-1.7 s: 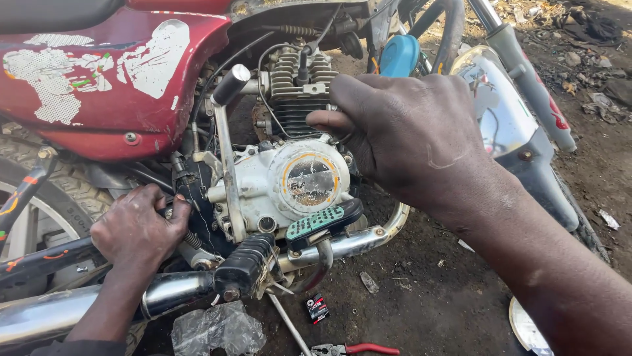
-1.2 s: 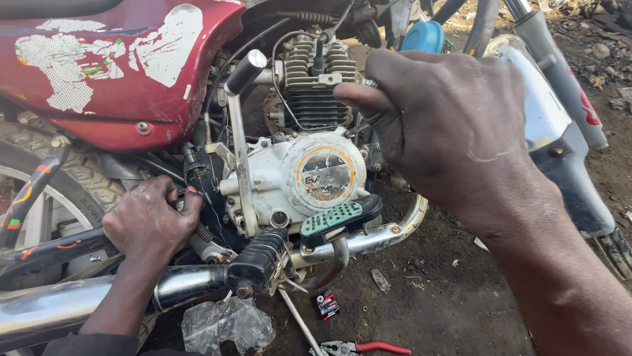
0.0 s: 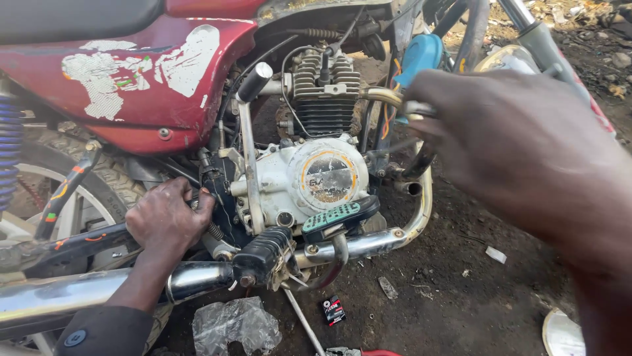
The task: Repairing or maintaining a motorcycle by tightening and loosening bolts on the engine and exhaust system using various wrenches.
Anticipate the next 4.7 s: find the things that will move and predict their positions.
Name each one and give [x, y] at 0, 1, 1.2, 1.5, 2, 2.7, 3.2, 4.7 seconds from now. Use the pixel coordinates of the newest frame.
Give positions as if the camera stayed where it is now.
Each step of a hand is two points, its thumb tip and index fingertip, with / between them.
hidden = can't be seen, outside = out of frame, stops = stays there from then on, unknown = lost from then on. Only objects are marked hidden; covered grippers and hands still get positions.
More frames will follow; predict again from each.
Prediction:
long dark T-handle socket wrench: [410, 124] [397, 195] [385, 184] [379, 197] [399, 193] [404, 193] [396, 198] [333, 241]
right hand: [423, 125]/[431, 126] [381, 215]/[406, 210] [375, 186]/[412, 197] [377, 175]/[407, 209] [435, 115]/[409, 174] [447, 128]/[423, 150] [451, 124]/[426, 151] [345, 214]/[348, 233]

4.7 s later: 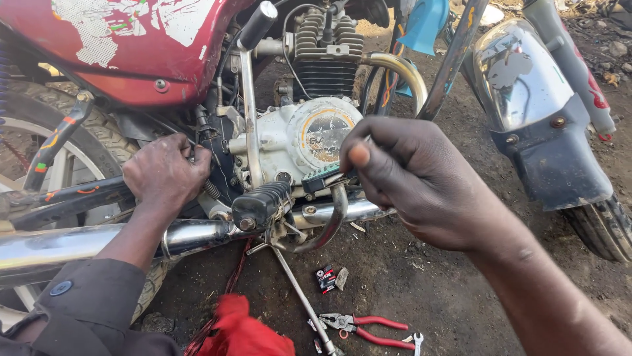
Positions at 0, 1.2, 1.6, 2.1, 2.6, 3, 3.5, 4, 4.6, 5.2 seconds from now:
long dark T-handle socket wrench: [341, 178] [435, 169] [374, 209] [311, 208] [385, 189] [291, 203] [281, 207] [278, 202] [283, 205] [283, 208]
red cloth rag: [242, 331] [242, 331] [242, 331] [242, 331] [242, 330] [242, 329] [319, 312] [312, 305] [312, 281] [309, 293]
silver L-shaped socket wrench: [297, 288] [297, 288] [297, 288] [297, 288] [297, 288] [297, 288] [297, 288] [297, 288] [258, 247] [250, 266]
left hand: [199, 147]/[186, 161] [205, 160]/[183, 163] [139, 159]/[147, 153] unknown
right hand: [355, 145]/[354, 174] [507, 84]/[484, 114] [415, 96]/[395, 138] [425, 81]/[398, 108] [483, 32]/[449, 66] [300, 112]/[294, 155] [274, 145]/[275, 178] [269, 121]/[275, 169] [274, 120]/[280, 163] [275, 112]/[280, 159]

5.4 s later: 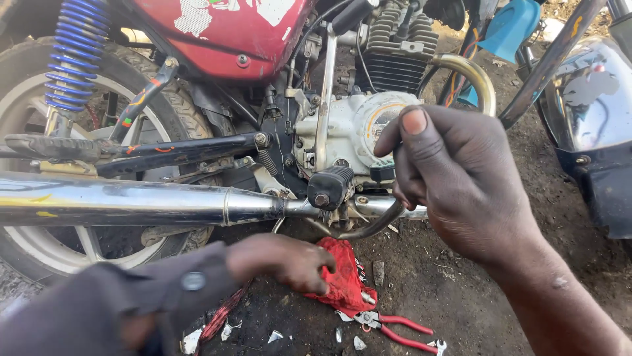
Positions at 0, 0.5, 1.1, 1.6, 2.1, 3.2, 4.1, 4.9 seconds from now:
long dark T-handle socket wrench: [387, 188] [375, 202] [360, 179] [349, 186] [346, 187] hidden [213, 227] [233, 222]
red cloth rag: [341, 277] [325, 282] stops
left hand: [326, 288]/[332, 270] [309, 180]/[331, 150] [345, 177]/[349, 198] [351, 168]/[350, 203] [351, 160]/[353, 198] [293, 218]/[286, 200] [283, 217]/[289, 196] [284, 218]/[289, 195]
right hand: [408, 112]/[382, 158] [346, 212]/[353, 222] [346, 192]/[369, 212] [348, 176]/[360, 209] [350, 175]/[352, 198] unknown

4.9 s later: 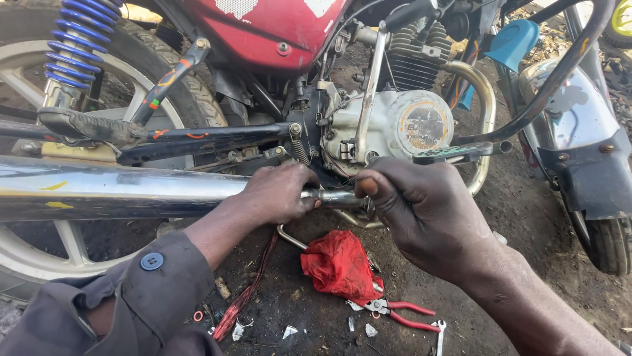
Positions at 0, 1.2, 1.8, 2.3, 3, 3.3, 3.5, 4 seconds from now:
long dark T-handle socket wrench: [331, 195] [338, 193] [344, 192] [362, 189] [358, 191] [365, 189] [372, 164] [391, 174]
left hand: [317, 203]/[316, 182] [315, 202]/[314, 184] [313, 200]/[313, 183] [319, 201]/[313, 183] [314, 200]/[314, 183] [312, 197]/[310, 180] [308, 190]/[305, 169] [306, 190]/[311, 175]
right hand: [364, 186]/[377, 208] [346, 220]/[356, 220] [338, 240]/[383, 228] [358, 229]/[380, 233] [356, 228]/[382, 242] [327, 255]/[384, 258] [393, 125]/[392, 191] [367, 113]/[377, 172]

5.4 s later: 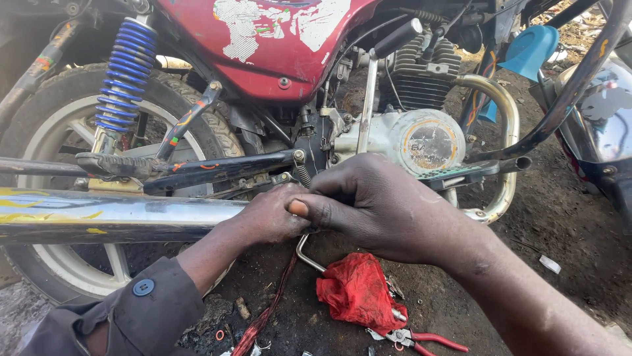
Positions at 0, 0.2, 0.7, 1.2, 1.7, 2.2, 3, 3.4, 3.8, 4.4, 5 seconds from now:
long dark T-handle socket wrench: hidden hidden [321, 199] hidden hidden hidden [358, 186] [418, 154] [429, 172] [416, 203] [426, 212]
right hand: [294, 210]/[330, 229] [292, 204]/[328, 226] [314, 198]/[349, 214] [320, 213]/[356, 231] [327, 206]/[361, 222] [322, 204]/[348, 223] [365, 154]/[382, 187] [512, 35]/[456, 90] [471, 68]/[450, 122] [392, 147]/[433, 184] [408, 154]/[446, 189]

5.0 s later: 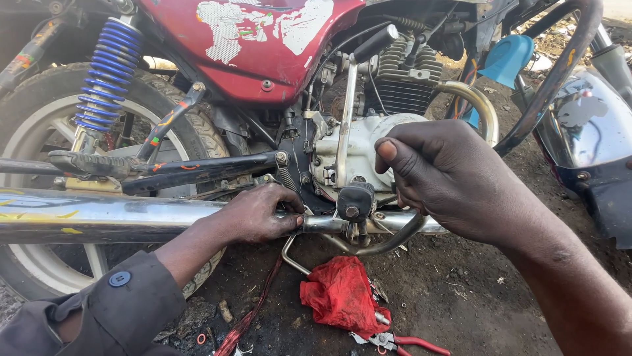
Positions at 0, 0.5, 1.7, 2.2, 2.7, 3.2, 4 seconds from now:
long dark T-handle socket wrench: [395, 207] [389, 206] [414, 208] [430, 154] [494, 160] [482, 173] [441, 190]
right hand: [377, 149]/[416, 185] [374, 178]/[406, 204] [447, 163]/[431, 195] [502, 32]/[469, 98] [497, 51]/[491, 103] [525, 93]/[501, 132] [429, 179]/[453, 208]

